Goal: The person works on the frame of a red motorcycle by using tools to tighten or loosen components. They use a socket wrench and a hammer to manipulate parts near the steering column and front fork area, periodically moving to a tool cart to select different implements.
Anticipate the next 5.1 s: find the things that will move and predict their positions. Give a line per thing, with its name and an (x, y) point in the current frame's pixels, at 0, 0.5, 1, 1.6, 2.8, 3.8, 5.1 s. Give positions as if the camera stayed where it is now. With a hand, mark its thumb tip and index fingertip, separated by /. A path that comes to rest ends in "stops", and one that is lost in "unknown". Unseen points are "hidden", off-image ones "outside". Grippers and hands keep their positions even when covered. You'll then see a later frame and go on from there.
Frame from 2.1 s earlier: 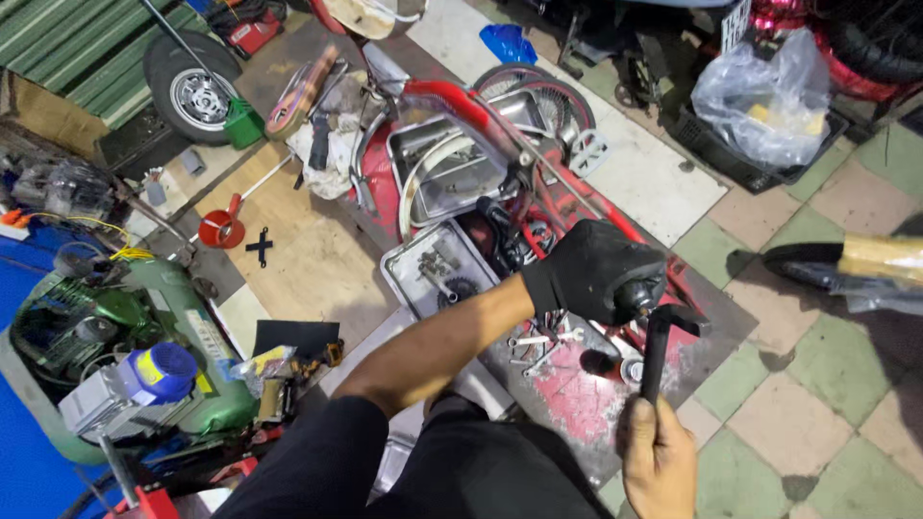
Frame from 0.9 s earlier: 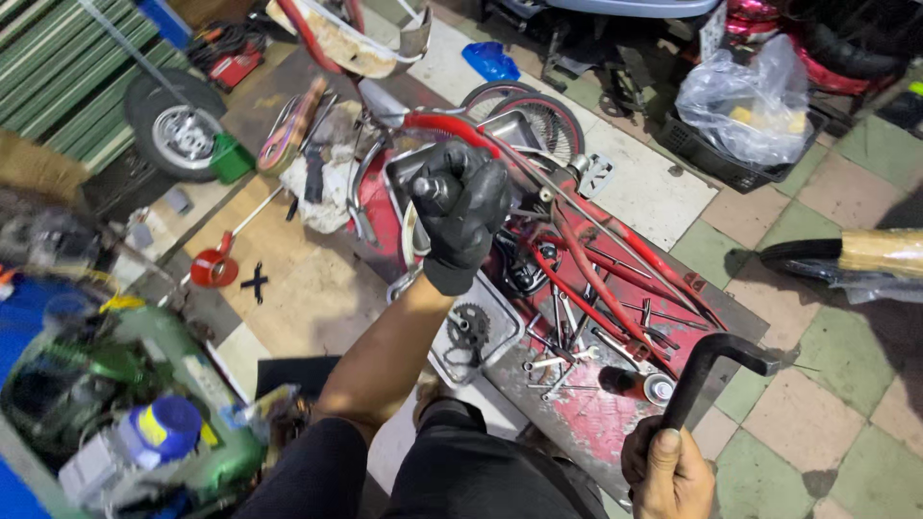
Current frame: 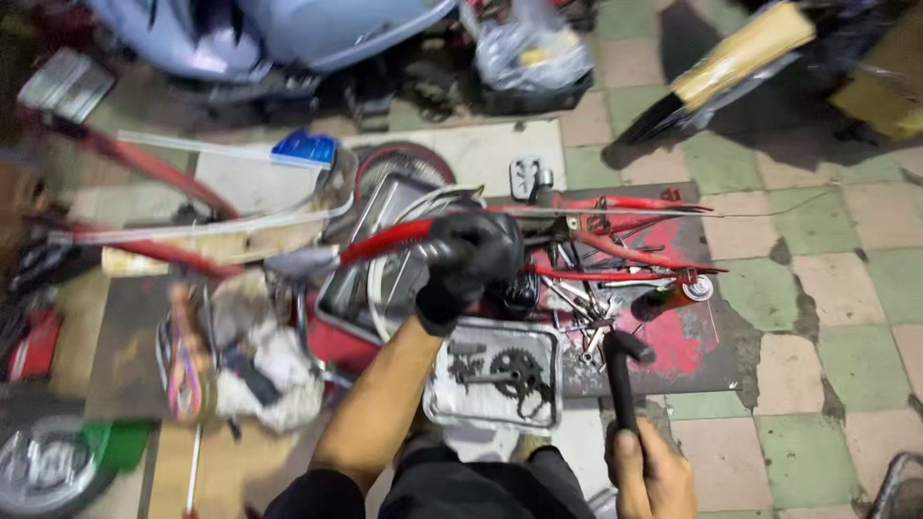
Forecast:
black L-shaped wrench bar: (623, 401) (479, 404) outside (425, 498) (657, 411) (693, 377) (614, 347)
metal socket tool with long handle: (454, 252) (479, 303) (474, 317) (475, 311) (543, 272) (543, 269) (389, 258)
left hand: (518, 236)/(507, 238) (520, 316)/(504, 303) (514, 326)/(483, 312) (505, 321)/(482, 310) (536, 261)/(546, 256) (557, 268)/(541, 265) (344, 235)/(379, 257)
right hand: (626, 430)/(617, 440) (464, 432)/(467, 440) (433, 431)/(441, 434) (423, 421)/(429, 422) (650, 442)/(632, 464) (694, 409)/(684, 437) (607, 367)/(608, 387)

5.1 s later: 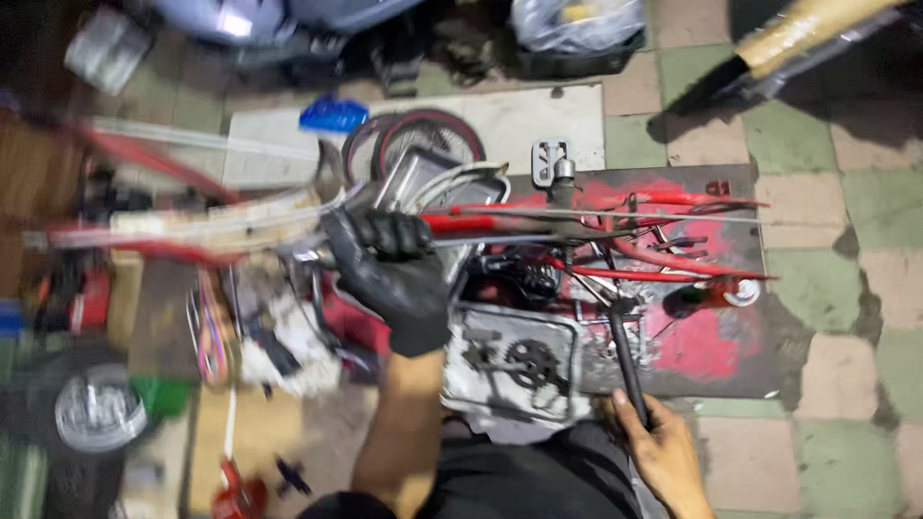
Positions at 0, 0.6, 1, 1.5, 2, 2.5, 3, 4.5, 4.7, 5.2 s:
black L-shaped wrench bar: (629, 375) (587, 440) (583, 441) (587, 431) (584, 428) (508, 421) (379, 421) (310, 374) (194, 370) (325, 424)
metal socket tool with long handle: (378, 249) (370, 197) (381, 191) (373, 195) (365, 213) (359, 198) (349, 220) (321, 276) (328, 284) (316, 294)
left hand: (327, 217)/(366, 246) (351, 165)/(372, 187) (345, 165)/(360, 163) (339, 174)/(355, 172) (356, 222)/(360, 186) (421, 212)/(404, 175) (399, 247)/(391, 237) (364, 288)/(372, 274) (360, 291)/(372, 277) (356, 311)/(362, 308)
right hand: (617, 398)/(614, 417) (559, 456)/(549, 488) (558, 455)/(546, 485) (563, 448)/(551, 477) (560, 447)/(550, 477) (481, 442)/(471, 467) (344, 440)/(342, 453) (263, 389)/(282, 392) (213, 404)/(229, 406) (309, 408)/(306, 418)

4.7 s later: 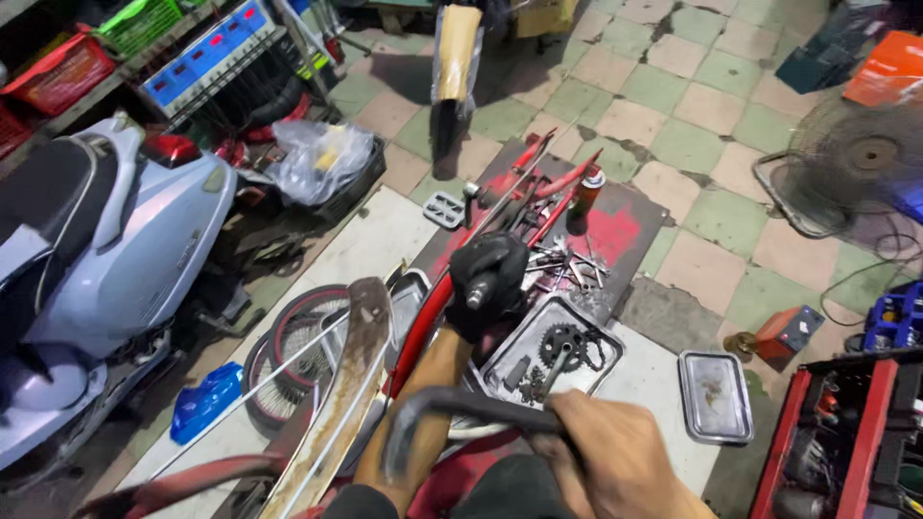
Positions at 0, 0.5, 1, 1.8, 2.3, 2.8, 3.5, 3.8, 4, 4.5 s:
black L-shaped wrench bar: (498, 412) (581, 382) (667, 281) (629, 183) (616, 154) (620, 102) stops
metal socket tool with long handle: (482, 288) (485, 297) (626, 297) (626, 202) (612, 167) (614, 110) stops
left hand: (507, 266)/(499, 254) (526, 271)/(521, 275) (630, 328)/(610, 283) (630, 236)/(612, 237) (514, 144)/(517, 133) (514, 105)/(505, 112) (525, 75)/(509, 83) (521, 88)/(505, 100) (524, 79)/(505, 88) (505, 120)/(499, 117)
right hand: (542, 407)/(552, 395) (564, 384)/(565, 401) (636, 291)/(629, 306) (622, 192)/(624, 186) (614, 178)/(613, 179) (574, 77)/(560, 49) (564, 82)/(549, 59) stops

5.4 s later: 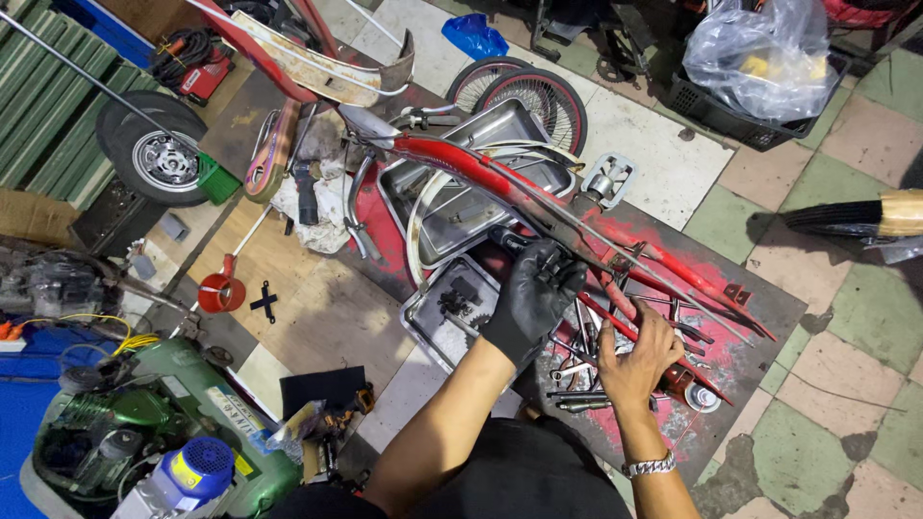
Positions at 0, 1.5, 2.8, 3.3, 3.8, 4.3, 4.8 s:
small metal ring: hidden hidden hidden hidden hidden (495, 296) (441, 337)
left hand: (539, 247)/(553, 248) (549, 245)/(551, 244) (549, 251)/(553, 249) (529, 252)/(531, 240) (562, 265)/(563, 260) (498, 297)/(502, 293) (453, 324)/(451, 332)

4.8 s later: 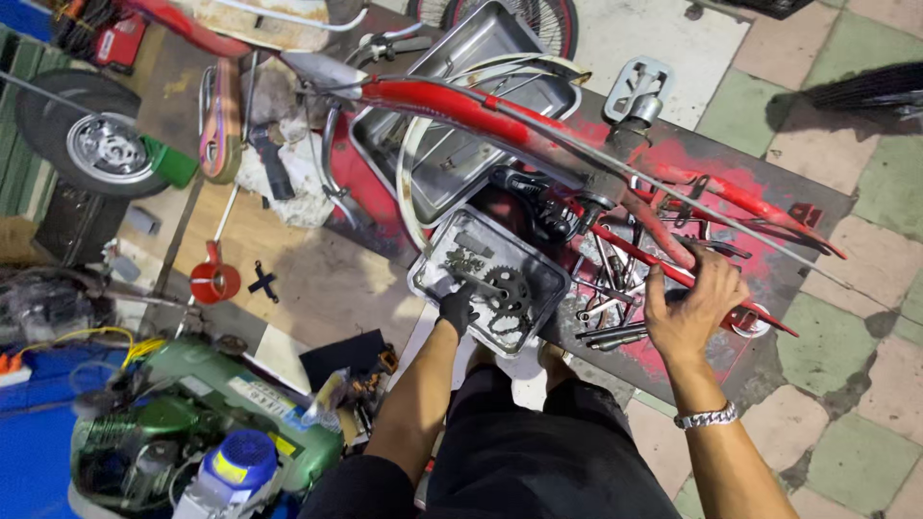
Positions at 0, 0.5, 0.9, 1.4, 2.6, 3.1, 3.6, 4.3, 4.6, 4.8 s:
red bicycle frame: (591, 170) (591, 170) (591, 170) (617, 168) (611, 165) (631, 171) (630, 186) stops
small metal ring: (464, 293) hidden hidden hidden hidden hidden hidden (492, 309) stops
left hand: (475, 278)/(474, 286) (530, 260)/(531, 258) (637, 208)/(602, 203) (637, 207)/(609, 199) (626, 178)/(597, 165) (676, 113)/(668, 97) (569, 216)/(569, 200) (566, 395)/(565, 386) (609, 403)/(605, 398) (618, 395)/(612, 395)
right hand: (652, 268)/(693, 243) (660, 265)/(697, 244) (670, 264)/(704, 242) (671, 266)/(712, 243) (667, 270)/(705, 239) (670, 279)/(710, 247) (654, 380)/(673, 357) (597, 402)/(595, 396) (590, 439)/(587, 433) (616, 444)/(610, 438)

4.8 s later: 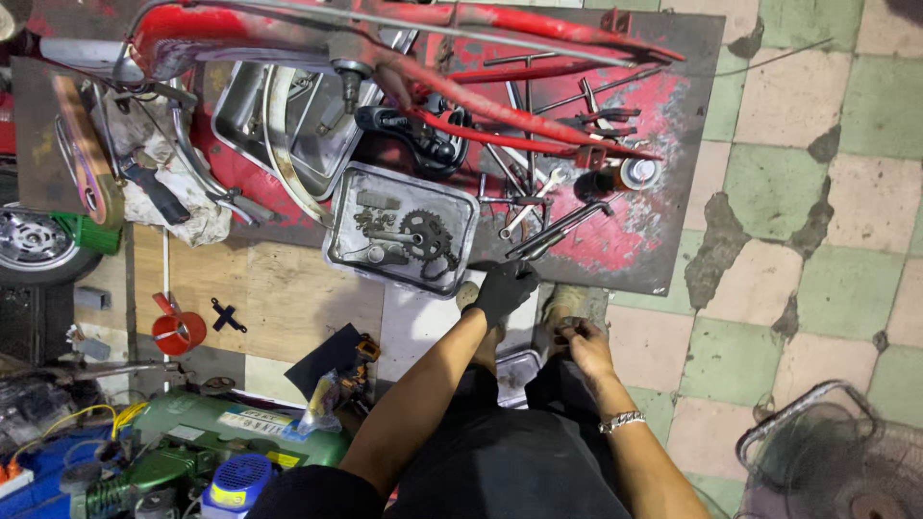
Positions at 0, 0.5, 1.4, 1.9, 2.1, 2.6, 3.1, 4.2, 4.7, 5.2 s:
T-handle socket wrench: (511, 200) (511, 200) (511, 200) (504, 235) (505, 240) (540, 305) (580, 312) (632, 393) (679, 424) (820, 229)
left hand: (538, 279)/(534, 282) (544, 261)/(546, 267) (497, 239)/(493, 224) (498, 245)/(494, 229) (491, 251)/(488, 232) (493, 257)/(484, 246) (490, 249)/(478, 245) (586, 325)/(581, 336) (613, 339)/(607, 351) (695, 231)/(694, 242)
right hand: (564, 329)/(560, 326) (575, 287)/(571, 286) (521, 260)/(521, 238) (520, 240)/(526, 244) (528, 248)/(532, 257) (578, 348)/(572, 335) (582, 348)/(578, 336) (591, 376)/(590, 363) (624, 392)/(620, 379) (709, 269)/(701, 263)

